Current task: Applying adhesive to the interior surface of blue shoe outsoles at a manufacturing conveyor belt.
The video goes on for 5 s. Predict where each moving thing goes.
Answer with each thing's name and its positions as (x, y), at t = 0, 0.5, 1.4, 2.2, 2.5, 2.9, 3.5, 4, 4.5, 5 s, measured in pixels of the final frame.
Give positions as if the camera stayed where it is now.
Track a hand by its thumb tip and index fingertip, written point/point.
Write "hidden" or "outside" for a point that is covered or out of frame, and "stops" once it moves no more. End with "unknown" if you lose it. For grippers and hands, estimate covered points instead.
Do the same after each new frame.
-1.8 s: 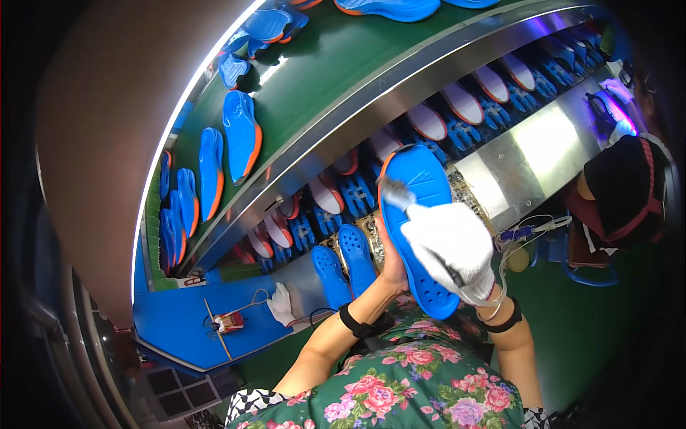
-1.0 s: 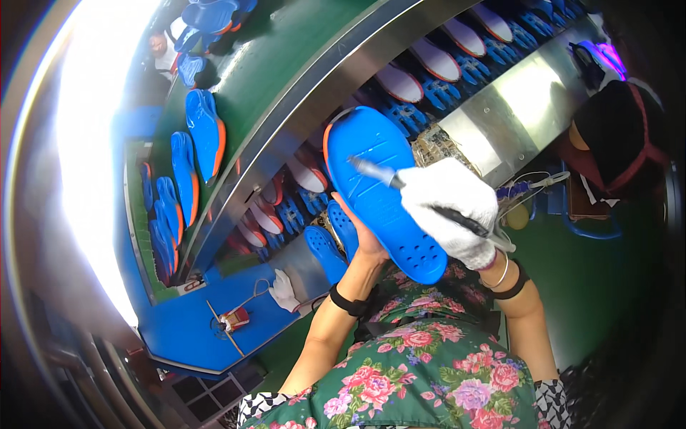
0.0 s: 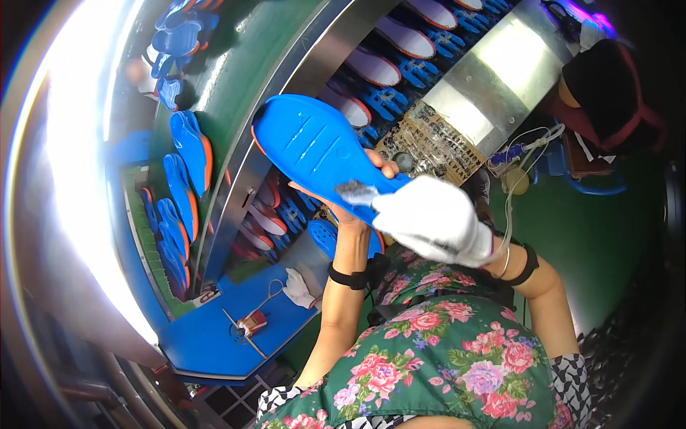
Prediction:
glue brush with black handle: (399, 212) (418, 210) (416, 247) (454, 190) (460, 178) (440, 143) (424, 145) (424, 207) (436, 202) (449, 190)
blue outsole with orange edge: (330, 161) (313, 156) (389, 142) (399, 169) (401, 157) (418, 161) (371, 144) (353, 123) (360, 108) (390, 103)
left hand: (288, 190)/(367, 154) (280, 176)/(341, 144) (322, 115)/(401, 117) (366, 182)/(406, 171) (356, 196)/(406, 160) (390, 187)/(429, 160) (340, 168)/(386, 128) (329, 157)/(396, 107) (328, 145)/(399, 99) (330, 139)/(419, 107)
right hand: (393, 227)/(384, 222) (404, 224)/(399, 216) (414, 254)/(403, 251) (441, 199)/(437, 186) (447, 187)/(446, 174) (436, 157)/(422, 140) (427, 166)/(419, 153) (422, 213)/(410, 203) (434, 213)/(424, 204) (442, 209)/(437, 201)

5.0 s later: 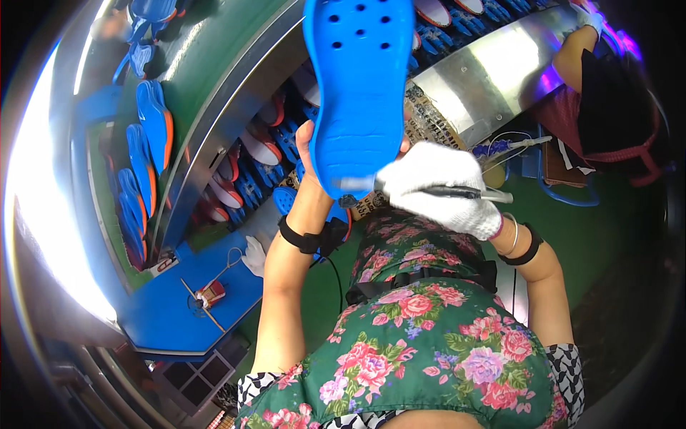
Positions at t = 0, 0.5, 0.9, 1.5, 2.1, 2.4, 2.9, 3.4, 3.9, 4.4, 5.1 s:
glue brush with black handle: (407, 189) (396, 209) (408, 118) (392, 143) (401, 162) (433, 149) (462, 141) (414, 124) (397, 120) (422, 110) (414, 176)
blue outsole with orange edge: (359, 91) (363, 82) (348, 107) (163, 89) (161, 71) stops
blue outsole with orange edge: outside outside outside outside outside outside (245, 41) (359, 134) (388, 131) (368, 134) (346, 122)
left hand: (290, 122)/(391, 97) (292, 104)/(390, 83) (304, 128)/(370, 107) (152, 122)/(197, 69) (189, 98)/(130, 127) outside (246, 95)/(227, 90) (323, 168)/(350, 123) (327, 142)/(381, 106) (299, 144)/(363, 102) (273, 142)/(377, 102)
right hand: (397, 206)/(393, 198) (391, 210)/(384, 200) (397, 123)/(390, 106) (392, 144)/(381, 131) (399, 167)/(390, 156) (427, 152)/(419, 140) (460, 142)/(451, 129) (413, 139)/(408, 116) (407, 140)/(396, 119) (409, 150)/(399, 138) (411, 190)/(403, 184)

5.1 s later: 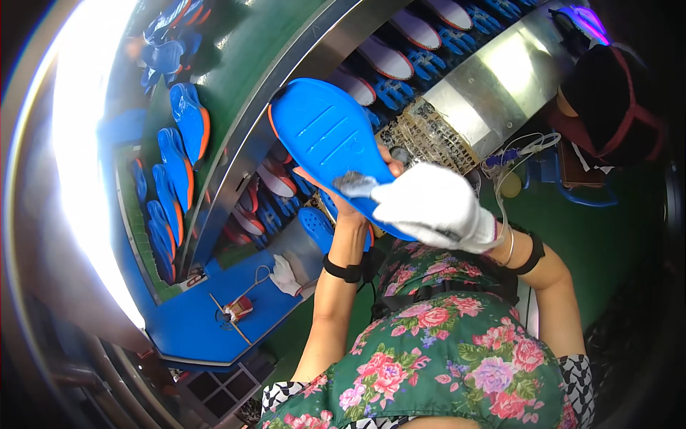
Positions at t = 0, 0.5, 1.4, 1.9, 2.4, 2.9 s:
glue brush with black handle: (397, 201) (415, 203) (422, 223) (402, 92) (399, 128) (402, 171)
blue outsole with orange edge: (341, 159) (328, 155) (374, 141) (247, 79) (370, 144) (383, 163)
left hand: (286, 177)/(369, 137) (283, 178)/(354, 137) (301, 121)/(392, 116) (228, 104)/(247, 60) (323, 191)/(392, 137) (366, 191)/(403, 156)
right hand: (396, 213)/(386, 208) (403, 219)/(398, 212) (415, 241)/(406, 238) (427, 88)/(407, 73) (404, 140)/(388, 115) (411, 185)/(390, 167)

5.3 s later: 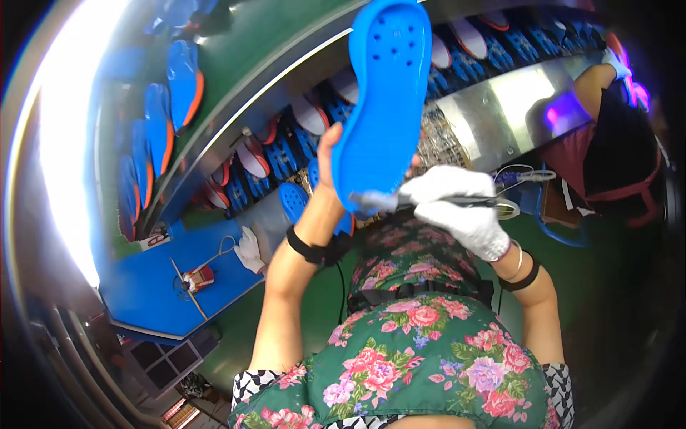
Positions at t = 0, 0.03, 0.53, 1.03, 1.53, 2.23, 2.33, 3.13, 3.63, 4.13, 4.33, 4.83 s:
glue brush with black handle: (420, 201) (425, 186) (455, 131) (435, 170) (441, 170) (467, 158) (465, 159) (445, 175) (456, 181) (457, 175) (461, 176) (464, 176)
blue outsole with orange edge: (383, 105) (384, 109) (233, 94) (204, 47) stops
blue outsole with orange edge: outside outside outside outside outside outside outside outside outside outside outside (293, 27)
left hand: (330, 123)/(397, 114) (335, 124)/(393, 115) (181, 160)/(263, 65) (218, 81)/(157, 97) (295, 57)/(256, 34) outside outside outside (214, 15)/(191, 13) (259, 16)/(252, 5) (262, 19)/(255, 10) (307, 113)/(271, 92)
right hand: (417, 208)/(414, 196) (423, 194)/(420, 181) (461, 137)/(452, 119) (432, 172)/(426, 159) (439, 172)/(433, 162) (466, 156)/(461, 146) (466, 158)/(462, 148) (449, 176)/(446, 166) (460, 183)/(459, 173) (458, 175)/(456, 166) (465, 176)/(461, 166) (469, 178)/(465, 166)

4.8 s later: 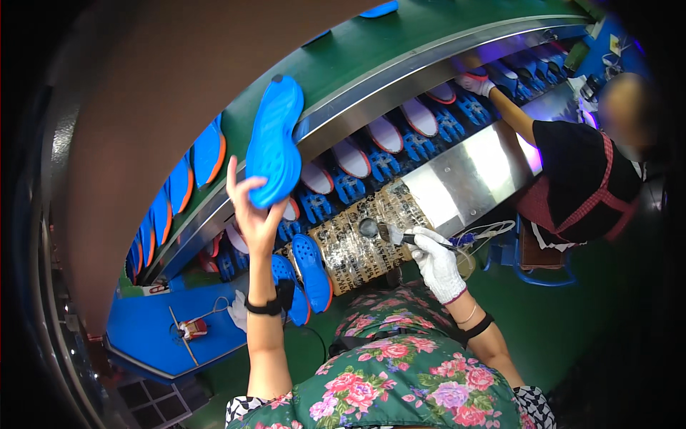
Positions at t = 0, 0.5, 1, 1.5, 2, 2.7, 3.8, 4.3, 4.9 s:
glue brush with black handle: (416, 239) (423, 233) (373, 226) (380, 210) (366, 235) (383, 237) (377, 274) (393, 260) (394, 258)
blue outsole with orange edge: (274, 142) (297, 174) (343, 234) (372, 229) (364, 220) (347, 218) (333, 192) (351, 184) (366, 181)
left hand: (286, 197)/(262, 180) (309, 188)/(299, 176) (300, 234)/(354, 209) (330, 223)/(375, 206) (324, 223)/(369, 204) (307, 221)/(350, 203) (282, 205)/(355, 194) (294, 169)/(374, 166) (316, 148)/(385, 162)
right hand: (419, 240)/(416, 231) (430, 233)/(423, 223) (378, 236)/(371, 217) (375, 229)/(364, 210) (370, 244)/(360, 232) (373, 253)/(368, 243) (370, 283)/(363, 272) (388, 278)/(384, 269) (390, 270)/(384, 262)

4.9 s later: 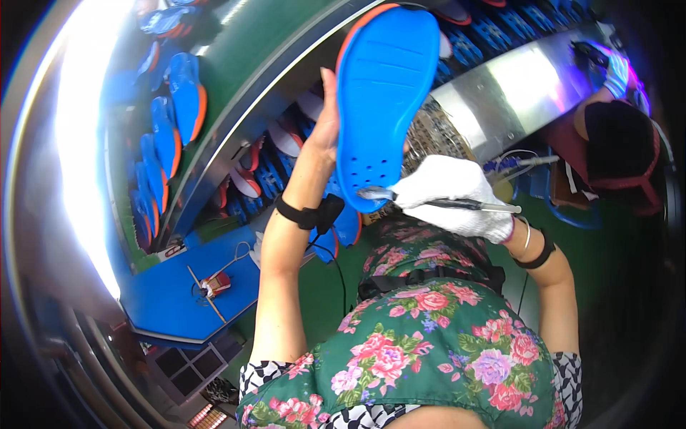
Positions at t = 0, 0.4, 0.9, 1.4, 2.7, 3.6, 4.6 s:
glue brush with black handle: (420, 199) (444, 87) (423, 121) (419, 141) (420, 163) (419, 193) (423, 209)
blue outsole with orange edge: (381, 105) (271, 35) (375, 132) (408, 146) (375, 117) (361, 85) (417, 93)
left hand: (314, 71)/(402, 81) (243, 61)/(272, 17) (323, 163)/(399, 125) (381, 169)/(418, 149) (351, 140)/(404, 105) (315, 111)/(403, 75) (354, 86)/(434, 93)
right hand: (415, 214)/(408, 206) (466, 91)/(451, 72) (430, 131)/(418, 107) (419, 155)/(403, 136) (424, 185)/(417, 173) (418, 204)/(411, 193) (427, 224)/(414, 215)

